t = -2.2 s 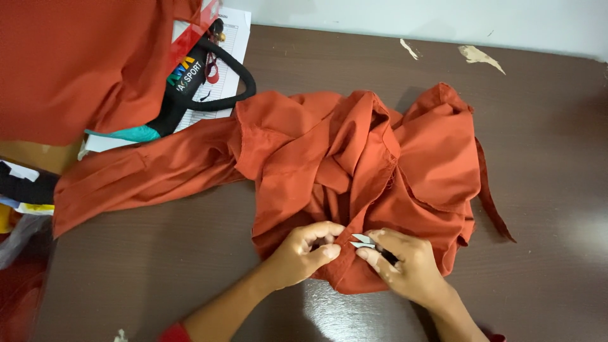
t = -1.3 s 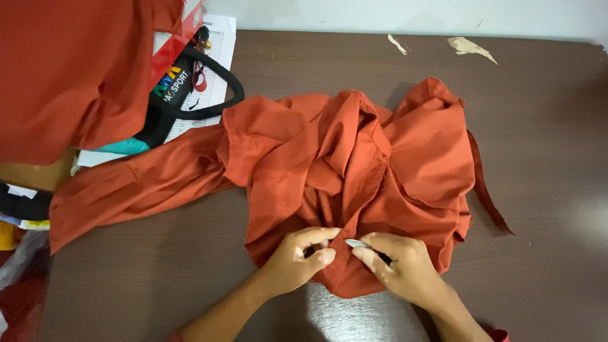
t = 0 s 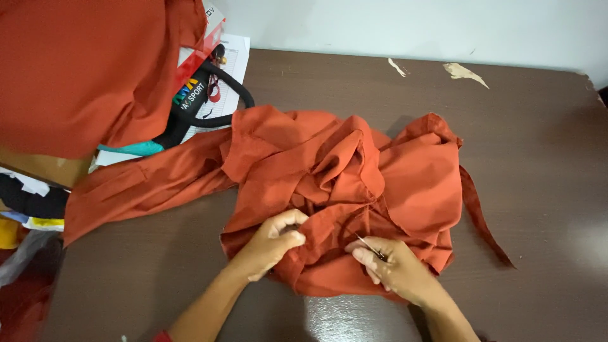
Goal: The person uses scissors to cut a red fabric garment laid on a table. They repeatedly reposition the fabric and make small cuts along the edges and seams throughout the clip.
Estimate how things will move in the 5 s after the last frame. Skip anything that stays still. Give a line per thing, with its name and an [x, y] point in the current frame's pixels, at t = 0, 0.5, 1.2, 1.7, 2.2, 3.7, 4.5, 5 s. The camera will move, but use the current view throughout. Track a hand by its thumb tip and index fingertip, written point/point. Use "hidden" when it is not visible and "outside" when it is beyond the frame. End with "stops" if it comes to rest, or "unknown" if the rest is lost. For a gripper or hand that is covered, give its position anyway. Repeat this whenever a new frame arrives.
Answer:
red-orange garment with strap: [333, 190] [329, 198] [327, 199] [329, 198] [329, 198] [330, 197] [323, 198] [322, 200]
small thread scissors: [373, 249] [361, 250] [344, 287] [364, 248] [363, 251] [359, 260] outside [389, 270]
left hand: [305, 237]/[314, 235] [315, 255]/[338, 237] [321, 251]/[338, 242] [320, 249]/[340, 236] [324, 248]/[340, 232] [328, 248]/[346, 235] [324, 233]/[341, 228] [339, 263]/[346, 254]
right hand: [354, 252]/[343, 254] [343, 252]/[358, 252] [338, 283]/[332, 289] [352, 254]/[358, 241] [351, 260]/[357, 244] [343, 260]/[343, 260] outside [363, 273]/[374, 286]

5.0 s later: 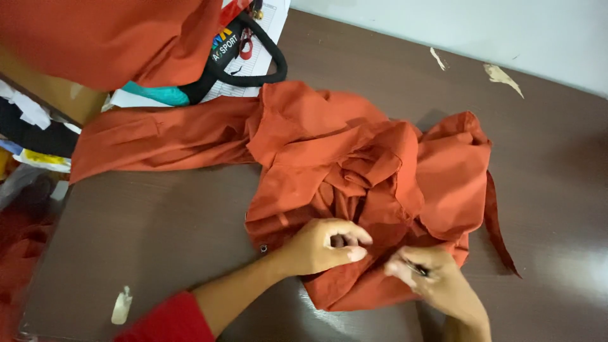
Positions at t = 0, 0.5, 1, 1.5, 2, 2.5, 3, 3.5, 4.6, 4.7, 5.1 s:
red-orange garment with strap: [353, 185] [359, 187] [352, 188] [360, 187] [369, 179] [384, 179] [389, 172] [374, 176] [366, 172] stops
small thread scissors: [413, 267] [374, 304] outside [437, 225] [349, 171] [427, 208] [400, 228] [411, 285] [375, 272] [384, 241] [403, 217]
left hand: [363, 253]/[369, 245] [358, 239]/[362, 237] [347, 222]/[353, 220] [367, 250]/[368, 240] [359, 238]/[352, 237] [359, 230]/[365, 208] [369, 225]/[366, 203] [355, 209]/[356, 196] [348, 206]/[352, 193] [346, 205]/[352, 192] [350, 212]/[356, 202]
right hand: [386, 266]/[393, 280] outside [344, 334]/[309, 340] [414, 212]/[434, 194] [339, 172]/[337, 158] [408, 202]/[392, 202] [395, 221]/[385, 208] [394, 304]/[385, 305] [359, 295]/[350, 273] [375, 248]/[361, 237] [394, 218]/[401, 211]

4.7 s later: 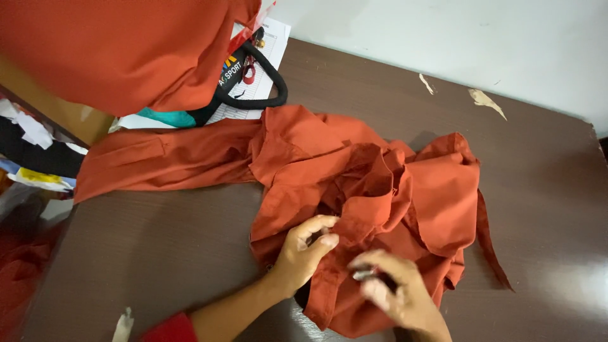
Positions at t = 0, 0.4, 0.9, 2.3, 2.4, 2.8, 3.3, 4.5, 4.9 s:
red-orange garment with strap: [353, 201] [355, 200] [356, 200] [354, 199] [356, 199] [356, 199] [352, 191] [360, 189] [360, 188]
small thread scissors: [371, 275] [390, 249] [379, 247] [370, 260] [377, 259] [391, 267] [393, 316] [408, 203] [360, 233]
left hand: [334, 236]/[340, 222] [338, 243]/[344, 233] [342, 251]/[350, 237] [335, 255]/[359, 221] [334, 252]/[358, 222] [333, 245]/[353, 215] [326, 236]/[345, 209] [333, 231]/[351, 205] [331, 237]/[353, 210]
right hand: [362, 283]/[349, 270] [381, 251]/[388, 243] [371, 251]/[379, 244] [360, 249]/[355, 245] [359, 252]/[357, 260] [362, 263]/[360, 256] [365, 333]/[358, 333] [389, 198]/[379, 199] [340, 230]/[332, 219]

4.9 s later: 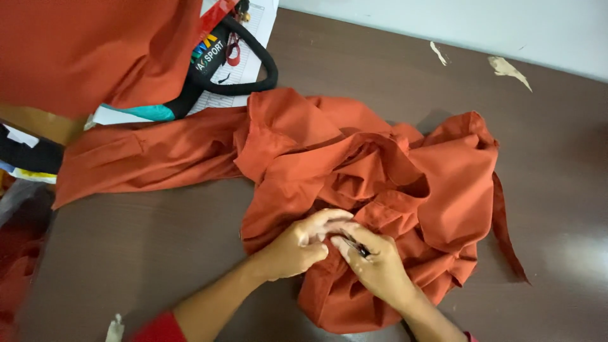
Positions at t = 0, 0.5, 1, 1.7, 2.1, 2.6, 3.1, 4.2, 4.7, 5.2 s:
small thread scissors: [356, 246] [391, 236] [369, 242] [365, 240] [372, 247] [413, 289] [423, 237] [383, 278] [445, 211] [497, 244]
left hand: [324, 249]/[349, 217] [340, 238]/[343, 229] [325, 222]/[326, 222] [329, 232]/[332, 231] [332, 233]/[333, 230] [340, 233]/[336, 214] [334, 229]/[338, 225] [339, 241]/[347, 229] [320, 229]/[328, 224] [364, 293]/[375, 281]
right hand: [333, 242]/[325, 230] [361, 235]/[357, 236] [358, 252]/[361, 235] [355, 247]/[357, 234] [346, 254]/[362, 237] [421, 313]/[374, 265] [403, 223]/[394, 219] [358, 289]/[349, 284] [418, 200]/[415, 217] [455, 234]/[451, 228]

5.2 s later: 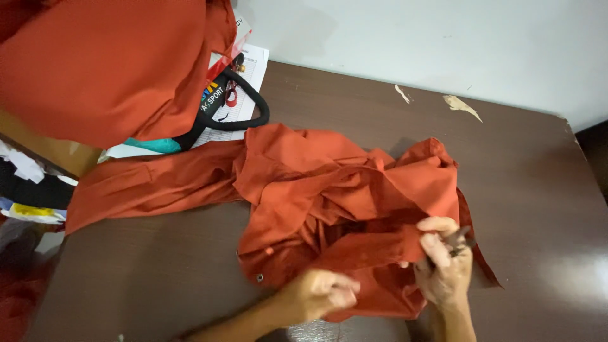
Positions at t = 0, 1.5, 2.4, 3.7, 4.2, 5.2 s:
red-orange garment with strap: [342, 209] [325, 202] [320, 177] [331, 188] stops
small thread scissors: [456, 240] [364, 256] [399, 227] [384, 239] [355, 283] [374, 298]
left hand: [349, 294]/[360, 288] [316, 243]/[312, 258] [312, 232]/[303, 257] [334, 250]/[337, 253] [339, 252]/[339, 238] [344, 264]/[339, 265]
right hand: [422, 236]/[419, 231] [344, 250]/[348, 264] [384, 216]/[380, 230] [357, 241]/[364, 247] [357, 268]/[347, 262] [355, 313]/[355, 306]

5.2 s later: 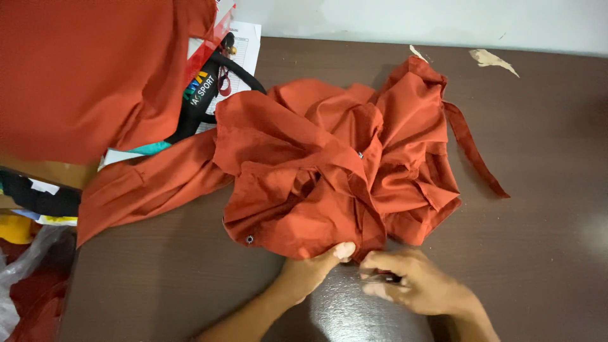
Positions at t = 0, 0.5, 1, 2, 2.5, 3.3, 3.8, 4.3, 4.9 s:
red-orange garment with strap: [331, 168] [330, 167] [331, 165] [330, 164] [336, 160] [345, 167] [346, 168] [348, 171] [336, 168]
small thread scissors: [382, 278] [379, 253] [368, 253] [366, 275] [361, 275] [395, 220] [390, 222] [395, 224] [389, 235]
left hand: [350, 244]/[346, 244] [347, 242]/[343, 251] [348, 240]/[343, 242] [347, 238]/[347, 234] [342, 231]/[347, 228] [352, 238]/[343, 209] [352, 242]/[352, 234] [353, 243]/[348, 242] [341, 242]/[347, 230]
right hand: [363, 294]/[363, 287] [375, 263]/[380, 250] [366, 266]/[371, 249] [357, 281]/[355, 277] [378, 277]/[349, 260] [375, 222]/[385, 236] [373, 225]/[377, 240] [376, 225]/[383, 241] [365, 231]/[381, 236]

